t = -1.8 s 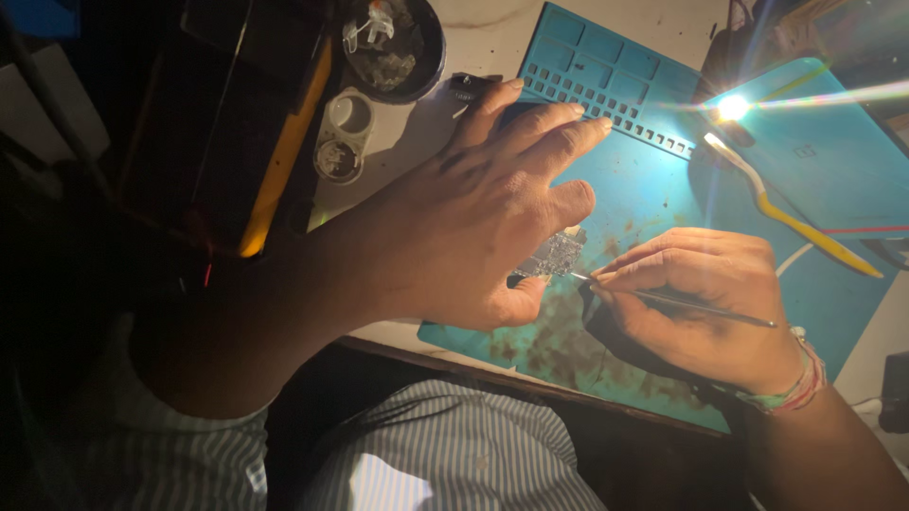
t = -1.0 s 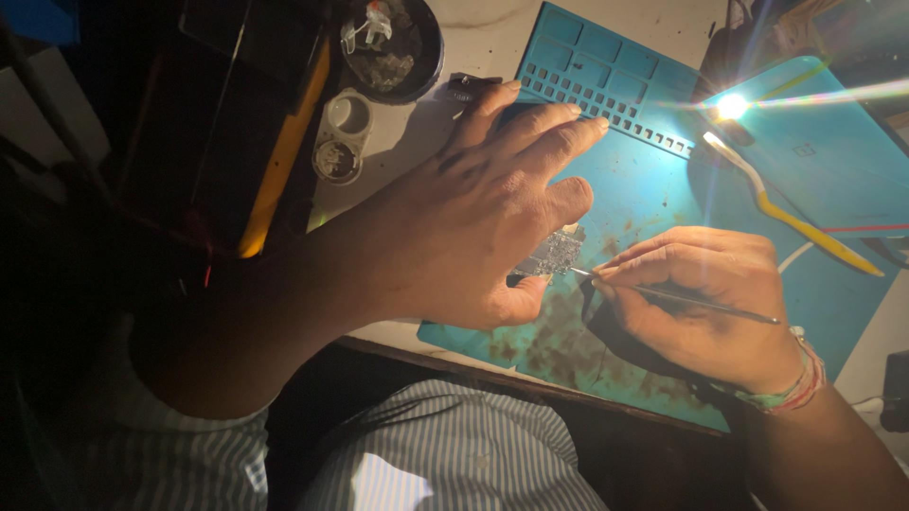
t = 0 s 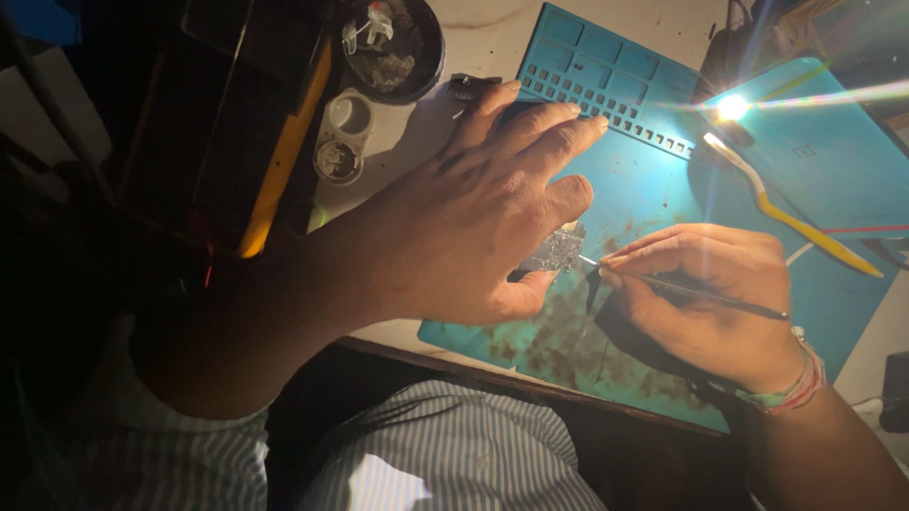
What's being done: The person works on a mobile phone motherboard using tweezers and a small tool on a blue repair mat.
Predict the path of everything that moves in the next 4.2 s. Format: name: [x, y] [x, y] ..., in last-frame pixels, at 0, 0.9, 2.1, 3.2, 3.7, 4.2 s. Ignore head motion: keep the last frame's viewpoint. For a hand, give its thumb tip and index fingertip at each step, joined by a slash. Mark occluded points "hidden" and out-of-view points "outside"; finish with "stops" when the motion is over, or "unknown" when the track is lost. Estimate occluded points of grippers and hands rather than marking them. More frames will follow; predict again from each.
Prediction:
left hand: [534, 281]/[567, 199] [532, 285]/[565, 200] [521, 302]/[555, 221] [520, 292]/[559, 214] stops

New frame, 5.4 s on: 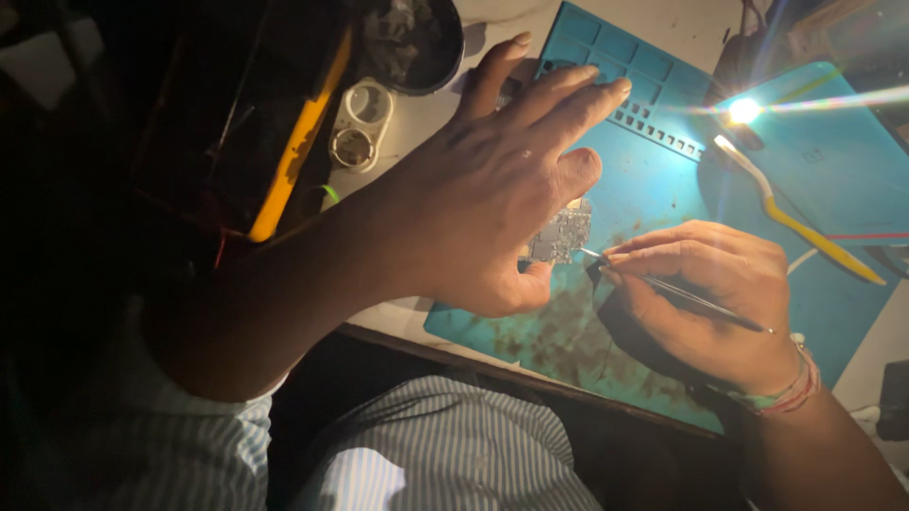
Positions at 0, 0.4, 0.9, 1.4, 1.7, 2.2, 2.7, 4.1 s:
right hand: [621, 280]/[620, 261] [624, 283]/[620, 264] [626, 282]/[622, 263] [623, 286]/[617, 267] [617, 288]/[611, 270] [619, 292]/[605, 270] [618, 296]/[605, 274] [614, 284]/[609, 263]

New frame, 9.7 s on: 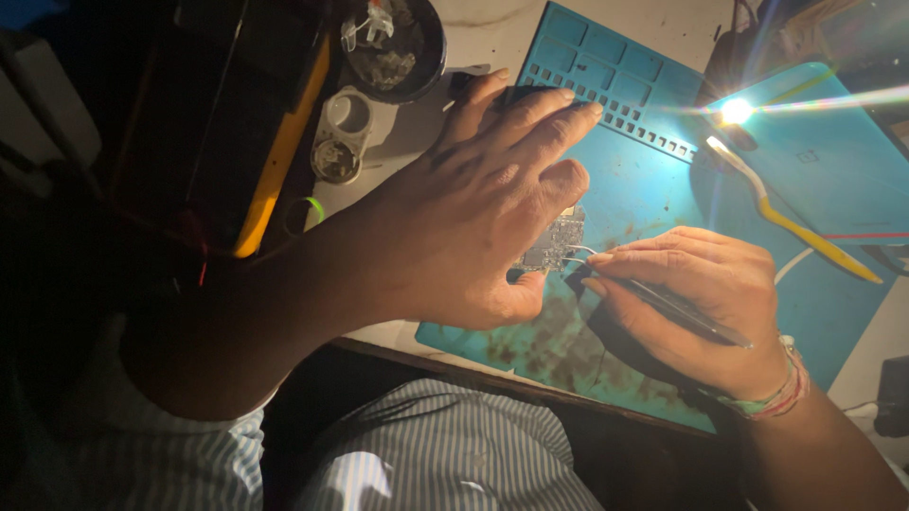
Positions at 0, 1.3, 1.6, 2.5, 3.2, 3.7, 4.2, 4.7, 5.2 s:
right hand: [607, 293]/[601, 265] [607, 299]/[602, 268] [607, 301]/[602, 271] [605, 303]/[602, 272] [611, 287]/[621, 258] [621, 289]/[621, 255] [609, 297]/[610, 250] [610, 304]/[600, 272] [609, 300]/[603, 276]

